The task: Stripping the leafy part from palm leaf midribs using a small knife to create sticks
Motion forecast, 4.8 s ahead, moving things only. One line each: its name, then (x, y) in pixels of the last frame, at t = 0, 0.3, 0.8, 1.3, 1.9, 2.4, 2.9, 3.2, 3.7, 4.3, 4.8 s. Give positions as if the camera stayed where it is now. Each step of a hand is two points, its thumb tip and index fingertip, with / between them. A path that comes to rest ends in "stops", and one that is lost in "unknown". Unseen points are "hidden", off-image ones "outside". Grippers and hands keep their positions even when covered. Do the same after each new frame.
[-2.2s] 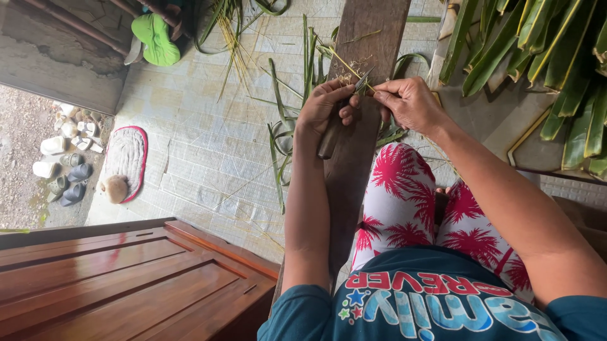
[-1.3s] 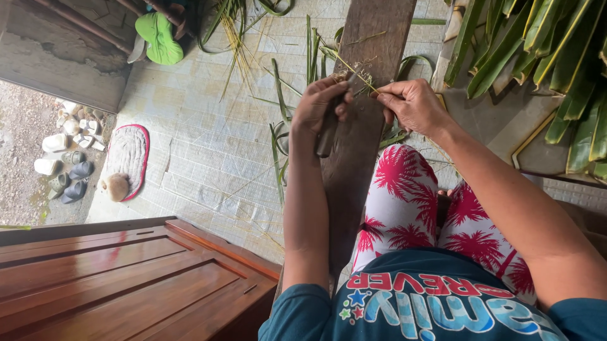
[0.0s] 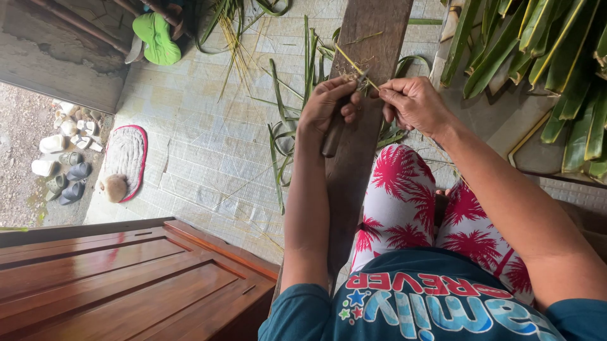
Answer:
small knife with wooden handle: (340, 117) (318, 114) (342, 119) (329, 116) (321, 115) (341, 119) (318, 113) (307, 110) (347, 116) (311, 103) (290, 90)
thin palm leaf midrib: (377, 89) (374, 98) (380, 88) (377, 94) (381, 89) (379, 89) (375, 97) (375, 92) (384, 87) (384, 101) (408, 102)
left hand: (355, 84)/(360, 81) (324, 77)/(329, 72) (360, 85)/(365, 81) (341, 79)/(345, 79) (328, 77)/(335, 73) (359, 83)/(362, 85) (326, 75)/(332, 73) (309, 73)/(314, 69) (366, 86)/(371, 81) (313, 69)/(319, 59) (306, 83)/(298, 81)
right hand: (381, 92)/(374, 97) (376, 102)/(369, 107) (384, 89)/(374, 95) (381, 96)/(373, 102) (385, 89)/(375, 97) (383, 90)/(374, 96) (379, 98)/(369, 104) (381, 95)/(371, 101) (387, 87)/(380, 94) (382, 101)/(376, 114) (391, 85)/(381, 96)

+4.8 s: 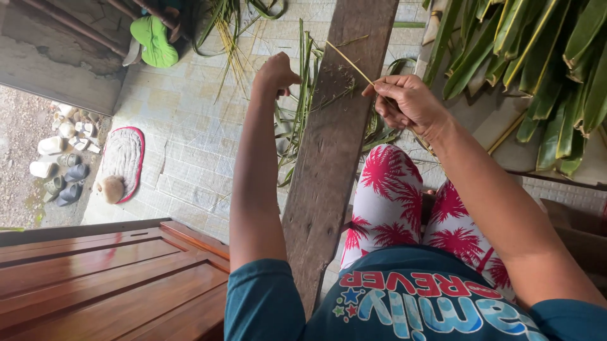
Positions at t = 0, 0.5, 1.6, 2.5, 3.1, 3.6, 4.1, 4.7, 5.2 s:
small knife with wooden handle: (281, 92) hidden (328, 95) (287, 95) (252, 118) (216, 176) hidden hidden hidden
thin palm leaf midrib: (391, 104) (407, 110) (409, 98) (406, 134) (386, 110) (324, 58) (320, 58) (327, 95) hidden
left hand: (296, 85)/(288, 83) (317, 68)/(312, 69) (372, 71)/(382, 46) (350, 68)/(359, 53) (304, 98)/(307, 94) (242, 128)/(241, 124) (272, 142)/(273, 137) (284, 157)/(288, 156) (266, 154)/(268, 161)
right hand: (374, 87)/(365, 98) (390, 75)/(378, 82) (398, 68)/(386, 73) (372, 92)/(364, 98) (408, 122)/(410, 126) unknown

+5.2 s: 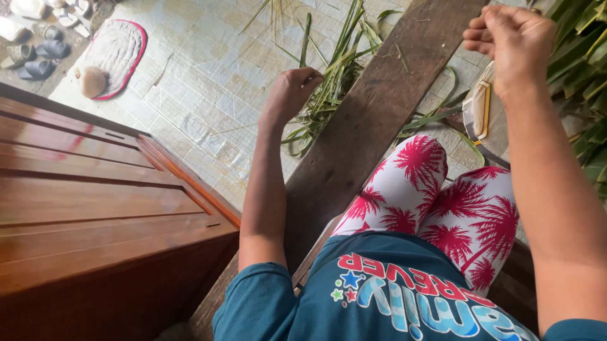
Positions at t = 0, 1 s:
left hand: (321, 78)/(319, 87) (258, 72)/(263, 79)
right hand: (477, 19)/(479, 13) outside/(401, 1)

